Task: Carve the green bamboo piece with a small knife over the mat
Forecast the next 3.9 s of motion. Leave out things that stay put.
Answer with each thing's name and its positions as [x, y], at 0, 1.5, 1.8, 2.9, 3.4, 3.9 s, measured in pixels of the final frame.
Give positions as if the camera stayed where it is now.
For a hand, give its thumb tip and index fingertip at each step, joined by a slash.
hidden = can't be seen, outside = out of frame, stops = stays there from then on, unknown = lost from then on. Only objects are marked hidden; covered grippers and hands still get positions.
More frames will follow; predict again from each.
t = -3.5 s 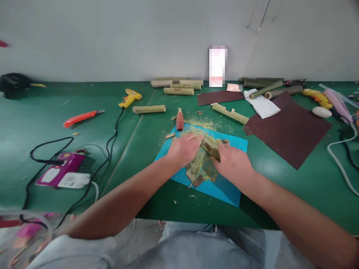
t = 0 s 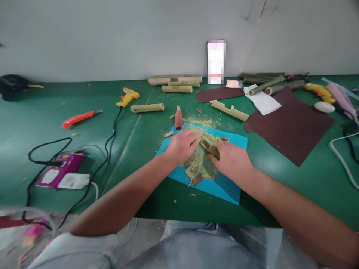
small carving knife: [199, 139] [203, 136] [209, 145] [206, 142] [210, 150] [211, 150]
left hand: [199, 138]/[203, 135] [204, 136]/[207, 132] [209, 145]/[214, 140] [206, 143]/[211, 138] [210, 149]/[215, 145] [211, 149]/[217, 146]
right hand: [212, 154]/[217, 152] [215, 151]/[220, 149] [217, 151]/[222, 151] [220, 151]/[224, 147] [215, 150]/[220, 151] [217, 152]/[221, 151]

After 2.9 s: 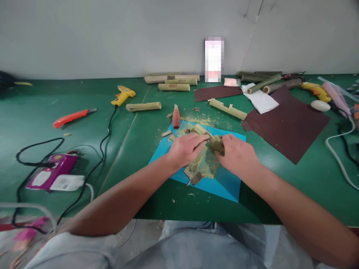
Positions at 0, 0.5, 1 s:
small carving knife: [204, 141] [208, 150] [210, 149]
left hand: [205, 142]/[209, 137] [208, 148]/[214, 144] [209, 148]/[215, 145]

